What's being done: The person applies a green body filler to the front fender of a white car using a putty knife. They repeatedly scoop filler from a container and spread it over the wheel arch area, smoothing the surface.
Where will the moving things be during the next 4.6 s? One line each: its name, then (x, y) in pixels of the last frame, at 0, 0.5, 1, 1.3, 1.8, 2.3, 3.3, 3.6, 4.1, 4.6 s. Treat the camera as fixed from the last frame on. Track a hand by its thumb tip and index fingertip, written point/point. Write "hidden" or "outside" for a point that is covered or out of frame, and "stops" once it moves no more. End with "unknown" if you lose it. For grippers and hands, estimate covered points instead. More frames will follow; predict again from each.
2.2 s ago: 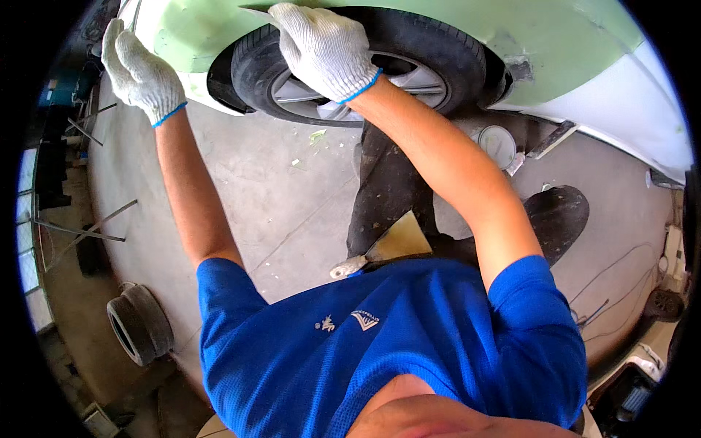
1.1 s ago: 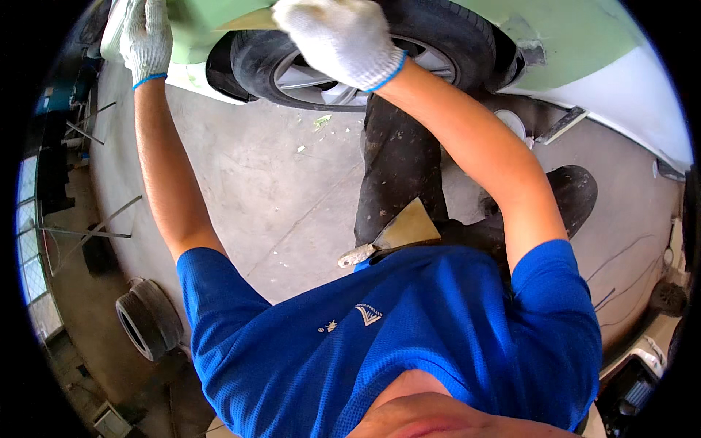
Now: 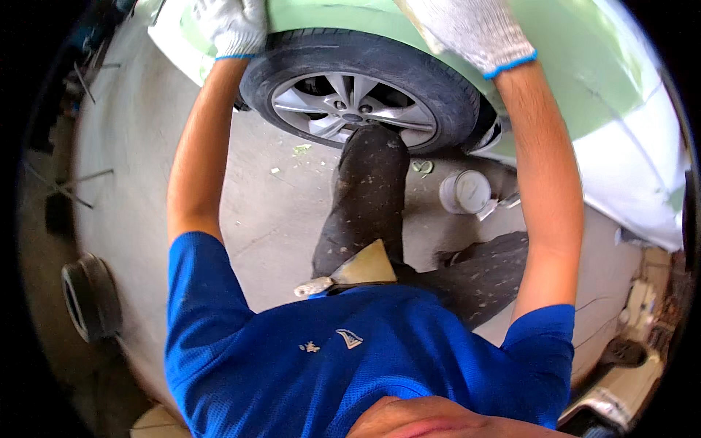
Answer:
flat rectangular filler spreader: (422, 27) (406, 22) (412, 127) (412, 162) (425, 201) (416, 198) (432, 269) (440, 255) hidden hidden
left hand: outside outside outside (471, 43)/outside (292, 12)/outside (298, 7)/outside (409, 174)/(397, 183) (428, 213)/(415, 210) (560, 253)/(590, 200) (494, 320)/(509, 313)
right hand: outside outside (411, 107)/(402, 94) (427, 165)/(425, 148) (436, 212)/(438, 199) (429, 210)/(430, 199) (446, 261)/(441, 244) (453, 248)/(449, 228) (460, 232)/(462, 221) (441, 248)/(441, 245)

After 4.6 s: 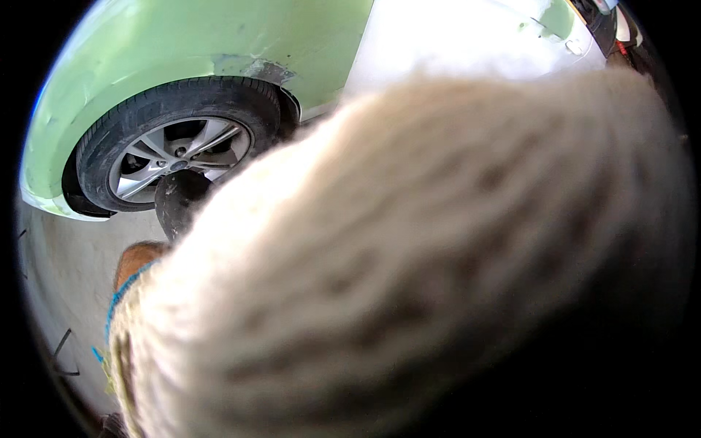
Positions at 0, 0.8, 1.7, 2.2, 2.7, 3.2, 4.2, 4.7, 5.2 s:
wide putty knife with handle: hidden hidden (245, 285) (292, 184) (316, 194) (270, 161) hidden hidden hidden
flat rectangular filler spreader: hidden hidden (322, 190) (337, 228) (339, 234) (321, 192) (90, 186) (93, 178) hidden
left hand: (416, 265)/(430, 247) (438, 242)/(440, 227) (247, 314)/(224, 309) (310, 237)/(299, 209) (312, 231)/(319, 229) (285, 196)/(289, 199) (305, 158)/(317, 150) (305, 153)/(318, 145) (310, 154)/(321, 145)
right hand: (336, 223)/(334, 220) (323, 223)/(323, 219) (329, 180)/(324, 169) (345, 198)/(332, 172) (332, 196)/(326, 179) (321, 165)/(319, 154) (77, 173)/(79, 163) (79, 168)/(83, 158) (82, 175)/(86, 165)

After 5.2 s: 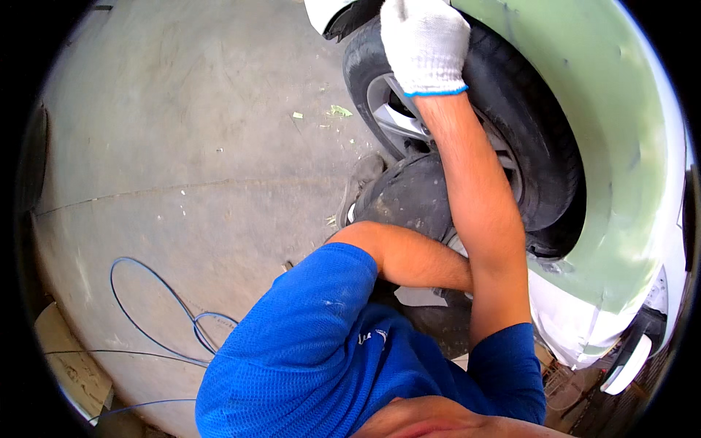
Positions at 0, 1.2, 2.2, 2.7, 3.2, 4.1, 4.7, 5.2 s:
wide putty knife with handle: hidden hidden (476, 316) (459, 278) (458, 278) (487, 288) (449, 179) (455, 177)
flat rectangular filler spreader: hidden (543, 278) (460, 316) (468, 294) (465, 293) (455, 308) (416, 214) (422, 214)
round metal can lid: (467, 257) (467, 257) (467, 257) (467, 257) (467, 257) (467, 257) (454, 237) (448, 235)
left hand: (470, 289)/(475, 287) (472, 279)/(474, 269) (453, 319)/(461, 307) outside outside (468, 303)/(458, 295) (431, 204)/(417, 199) (439, 203)/(416, 211)
right hand: (396, 6)/(408, 10) (552, 295)/(560, 288) (467, 321)/(469, 314) (477, 302)/(474, 301) (474, 300)/(472, 293) (473, 310)/(472, 297) (457, 252)/(460, 250) (461, 240)/(465, 236)

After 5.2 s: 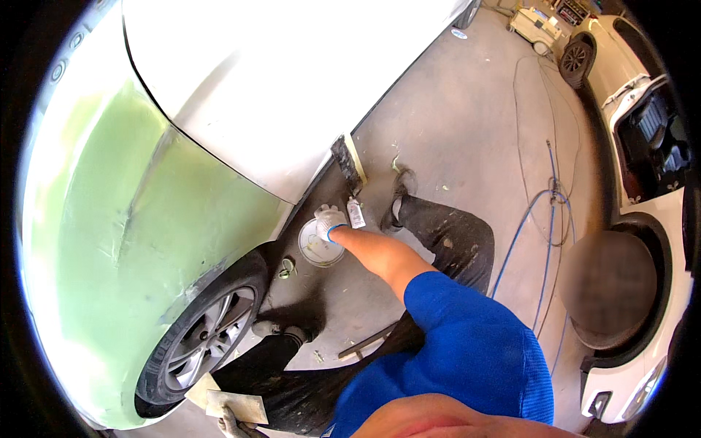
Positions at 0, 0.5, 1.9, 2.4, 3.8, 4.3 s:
wide putty knife with handle: (206, 393) (205, 389) (221, 414) stops
flat rectangular filler spreader: (238, 407) (239, 398) (322, 236) (322, 231) hidden (332, 231)
round metal can lid: (320, 241) (319, 257) (347, 293) stops
left hand: (224, 405)/(238, 409) (223, 401)/(228, 396) (234, 418)/(247, 414) stops
right hand: (322, 223)/(320, 215) (328, 258)/(325, 251) (320, 237)/(326, 233) (322, 228)/(325, 228) (326, 232)/(330, 230) (330, 241)/(331, 236)

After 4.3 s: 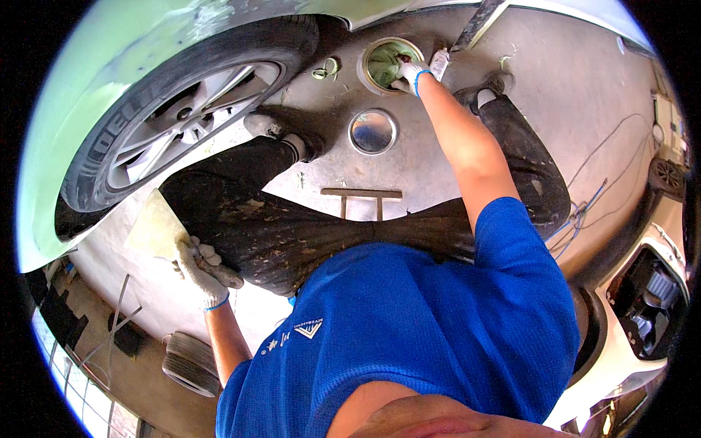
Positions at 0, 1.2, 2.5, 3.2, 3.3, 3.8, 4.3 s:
left hand: (179, 241)/(193, 240) (183, 230)/(196, 224) (185, 245)/(197, 240) (184, 228)/(195, 222) (185, 230)/(195, 223) (189, 230)/(195, 223) (187, 236)/(194, 230)
right hand: (392, 70)/(395, 66) (432, 76)/(427, 64) (392, 71)/(391, 66) (423, 70)/(420, 59) (423, 69)/(417, 60) (412, 66)/(411, 61) (402, 65)/(402, 63)

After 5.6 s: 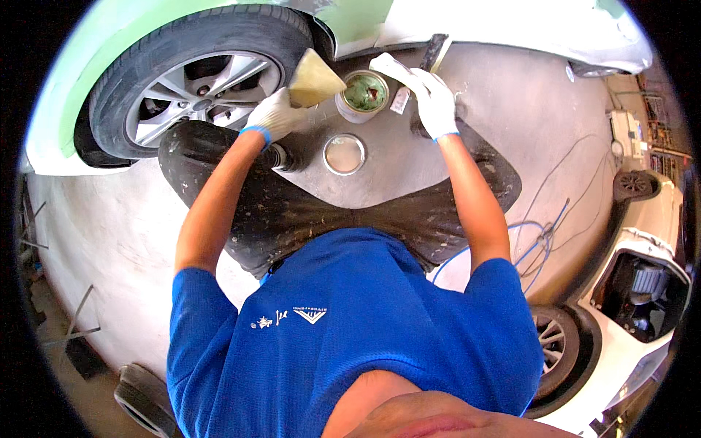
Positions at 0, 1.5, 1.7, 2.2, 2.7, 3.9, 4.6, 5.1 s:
wide putty knife with handle: (312, 84) (410, 30) (404, 28) (411, 32) (427, 16) (444, 63) (439, 76) (426, 60)
flat rectangular filler spreader: (392, 69) (461, 3) (477, 44) (499, 12) hidden (497, 32) (497, 59) (468, 35)
left hand: (302, 111)/(290, 98) (411, 82)/(404, 39) (413, 85)/(408, 41) (419, 87)/(410, 42) (436, 79)/(425, 40) (444, 112)/(435, 79) (438, 120)/(429, 92) (431, 108)/(420, 81)
right hand: (417, 80)/(414, 72) (499, 66)/(496, 42) (490, 67)/(488, 45) (508, 62)/(512, 32) (478, 51)/(476, 28) (485, 85)/(489, 60) (491, 100)/(494, 80) (480, 98)/(479, 75)

